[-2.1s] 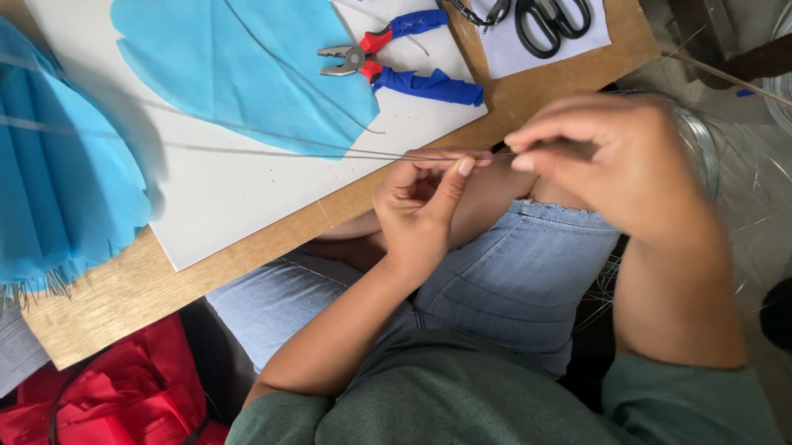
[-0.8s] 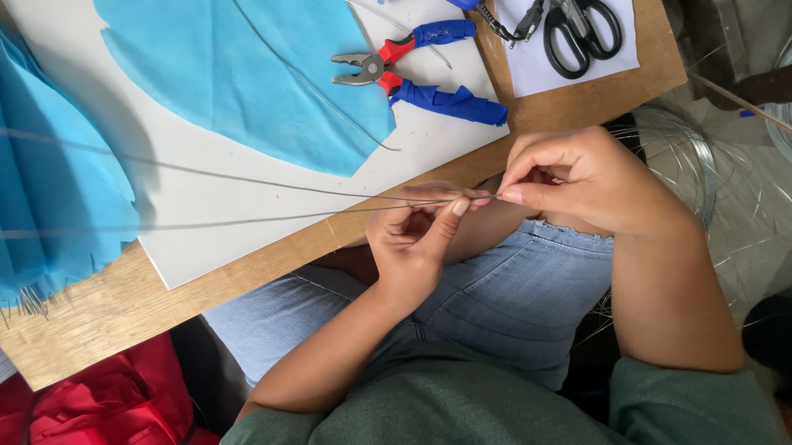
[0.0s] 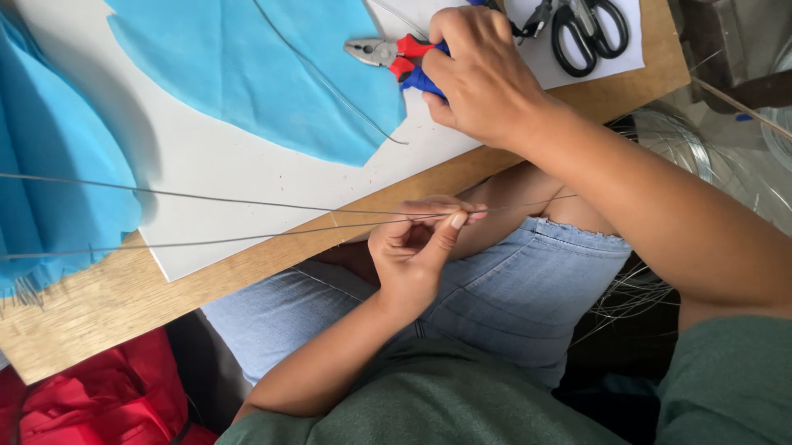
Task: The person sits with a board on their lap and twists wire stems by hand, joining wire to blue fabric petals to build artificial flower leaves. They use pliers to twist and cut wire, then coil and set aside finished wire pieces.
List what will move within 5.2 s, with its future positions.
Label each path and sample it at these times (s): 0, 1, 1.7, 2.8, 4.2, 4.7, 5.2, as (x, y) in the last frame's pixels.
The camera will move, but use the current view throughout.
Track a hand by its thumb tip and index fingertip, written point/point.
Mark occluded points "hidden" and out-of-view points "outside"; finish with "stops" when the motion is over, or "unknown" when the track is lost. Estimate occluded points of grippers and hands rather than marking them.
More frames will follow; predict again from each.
pliers with red and blue handles: (411, 59) (554, 263) (556, 283) (535, 275) (520, 250) (521, 265) (532, 265)
thin metal wire stem: (247, 201) (416, 301) (465, 312) (451, 333) hidden (242, 268) hidden
thin metal wire stem: (254, 237) (405, 323) (455, 336) (442, 353) hidden (259, 249) hidden
left hand: (463, 224)/(453, 217) (514, 263)/(508, 254) (534, 279)/(524, 272) (517, 259)/(525, 258) (494, 249)/(488, 248) (484, 235)/(483, 239) (523, 261)/(520, 259)
right hand: (427, 90)/(437, 73) (585, 303)/(535, 275) (577, 322)/(542, 299) (546, 293)/(533, 285) (494, 249)/(508, 238) (500, 270)/(496, 269) (512, 265)/(508, 263)

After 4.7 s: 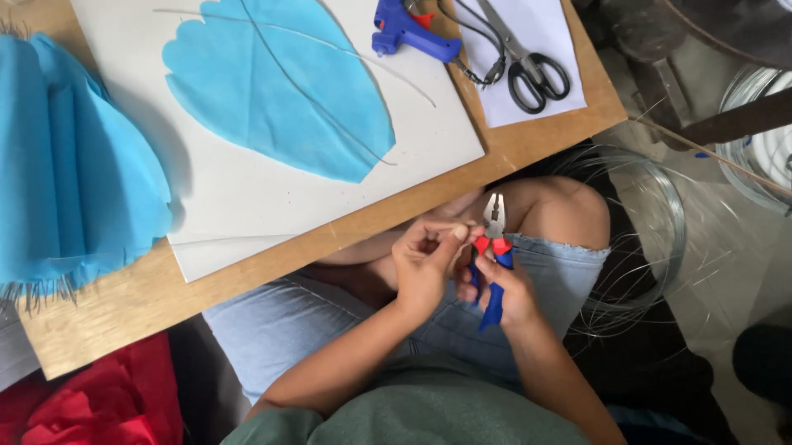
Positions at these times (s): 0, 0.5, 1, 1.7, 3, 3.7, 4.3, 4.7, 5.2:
pliers with red and blue handles: (493, 250) (501, 252) (519, 252) (516, 261) (536, 239) (526, 234) (546, 251) (545, 266) (535, 275)
thin metal wire stem: (272, 237) hidden hidden hidden (307, 147) stops
thin metal wire stem: (278, 241) hidden hidden hidden (371, 209) (406, 249) (435, 283) (466, 274) (509, 261)
left hand: (460, 227)/(460, 231) (492, 242)/(489, 241) (502, 248)/(502, 244) (482, 219)/(492, 221) (516, 265)/(513, 272) (509, 254)/(511, 261) (505, 283)/(473, 290) (509, 240)/(523, 232) (524, 259)/(528, 264)
right hand: (478, 261)/(475, 262) (488, 258)/(485, 259) (495, 246)/(495, 261) (495, 262)/(488, 272) (539, 223)/(531, 237) (534, 262)/(531, 256) (509, 255)/(499, 240) (514, 277)/(517, 278) (499, 276)/(504, 281)

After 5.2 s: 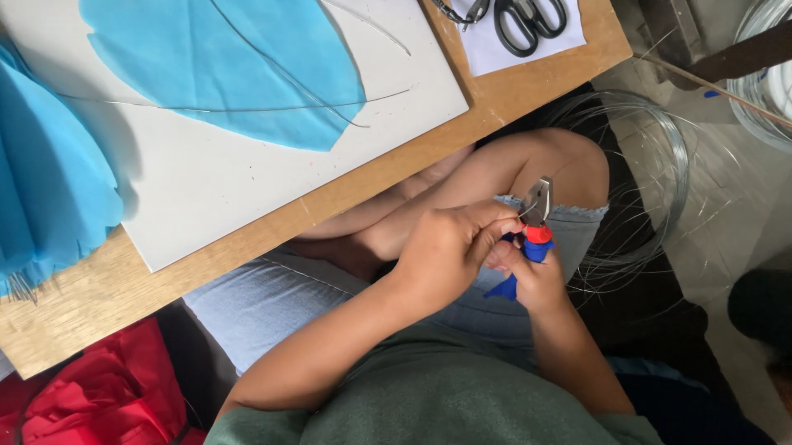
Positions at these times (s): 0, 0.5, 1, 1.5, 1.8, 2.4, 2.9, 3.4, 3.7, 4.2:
pliers with red and blue handles: (533, 236) (520, 220) (386, 59) (391, 66) stops
thin metal wire stem: (501, 226) (339, 159) (210, 105) (230, 96) stops
long thin metal wire: hidden hidden hidden hidden hidden hidden (711, 144) (741, 138) (682, 98) (661, 117)
thin wire offcut: hidden hidden hidden (581, 174) (581, 174) (589, 180) (597, 185) (494, 217) (482, 250) (475, 244)
left hand: (517, 225)/(522, 230) (377, 78)/(374, 73) (326, 117)/(333, 112) (319, 123)/(333, 86) (440, 183)/(460, 162) (598, 185)/(581, 188) (518, 216)/(518, 225) (409, 262)/(419, 260) (406, 297)/(417, 293) (409, 286)/(413, 286)
right hand: (494, 240)/(499, 244) (496, 240)/(498, 224) (381, 85)/(410, 53) (639, 123)/(661, 81) (677, 194)/(682, 165) (616, 145)/(615, 134) (725, 176)/(724, 162) outside/(783, 153) (720, 89)/(696, 82) (672, 113)/(660, 113)

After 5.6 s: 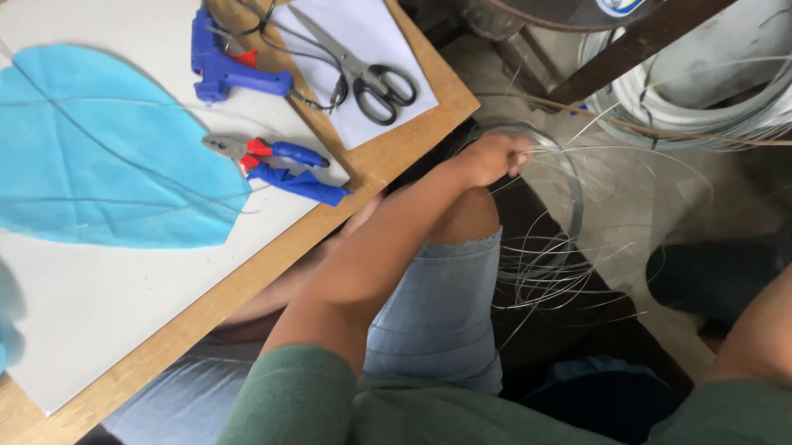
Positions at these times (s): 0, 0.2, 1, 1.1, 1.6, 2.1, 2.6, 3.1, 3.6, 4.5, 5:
long thin metal wire: (631, 148) (627, 148) (596, 145) (490, 172) (173, 320) (189, 329) (183, 328) (183, 332) (209, 324) (230, 334) (236, 324)
left hand: (520, 157)/(525, 152) (502, 154)/(510, 164) (535, 220)/(572, 163) (442, 215)/(488, 194) (156, 350)/(213, 344) (187, 346)/(219, 343) (196, 342)/(223, 338) (219, 341)/(244, 340) (214, 334)/(234, 329) (224, 340)/(207, 340) (225, 323)/(206, 324)

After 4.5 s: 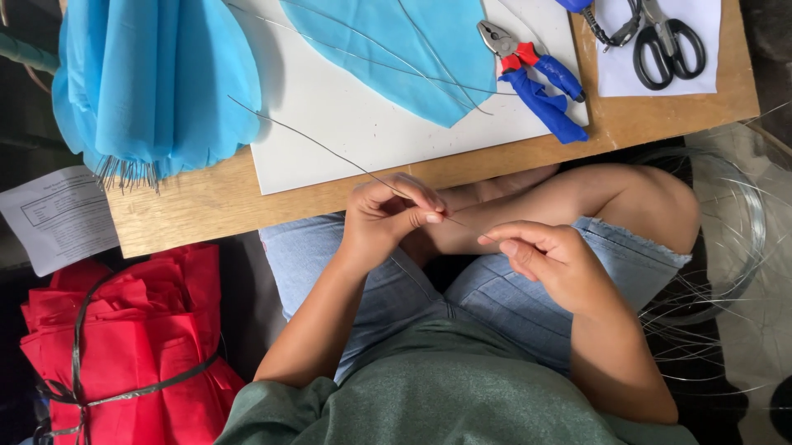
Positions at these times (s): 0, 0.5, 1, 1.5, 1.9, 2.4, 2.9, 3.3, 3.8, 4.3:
long thin metal wire: (445, 218) (456, 212) (458, 210) (449, 201) (424, 148) (460, 151) (495, 183) (514, 174) (480, 167) (473, 164)
left hand: (447, 219)/(435, 209) (458, 205)/(442, 196) (438, 194)/(435, 187) (405, 168)/(411, 160) (248, 73)/(253, 66) (252, 38)/(259, 39) (329, 92)/(334, 91) (423, 132)/(432, 128) (427, 151)/(436, 149) (429, 139)/(443, 140)
right hand: (505, 245)/(483, 237) (491, 243)/(476, 226) (493, 238)/(474, 216) (504, 233)/(480, 214) (580, 232)/(555, 228) (652, 244)/(628, 251) (689, 266)/(662, 271) (575, 225)/(568, 181) (505, 170)/(492, 172) (487, 179)/(470, 166)

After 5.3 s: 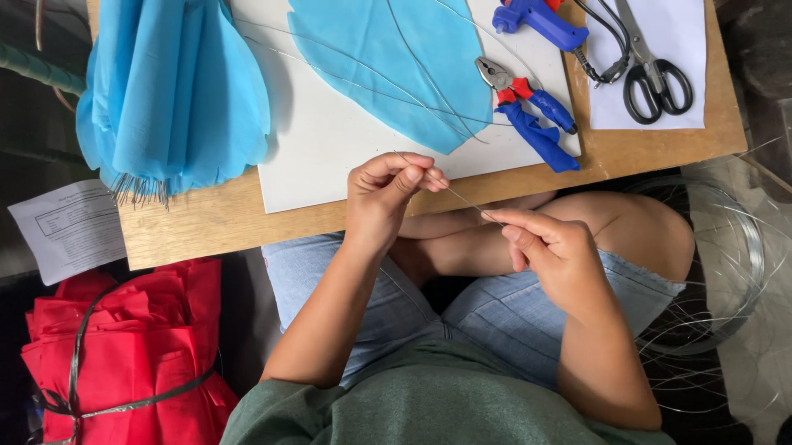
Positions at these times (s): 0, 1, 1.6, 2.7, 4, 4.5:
long thin metal wire: (470, 204) (459, 212) (443, 216) (436, 194) (419, 168) (462, 159)
left hand: (420, 165)/(430, 159) (409, 155)/(422, 148) (402, 151)/(411, 154) (423, 181)/(430, 179) (183, 112)/(175, 103) (337, 126)/(337, 83)
right hand: (505, 228)/(485, 212) (488, 238)/(472, 221) (470, 244)/(452, 224) (452, 213)/(439, 196) (582, 221)/(571, 215) (588, 229)/(579, 223)

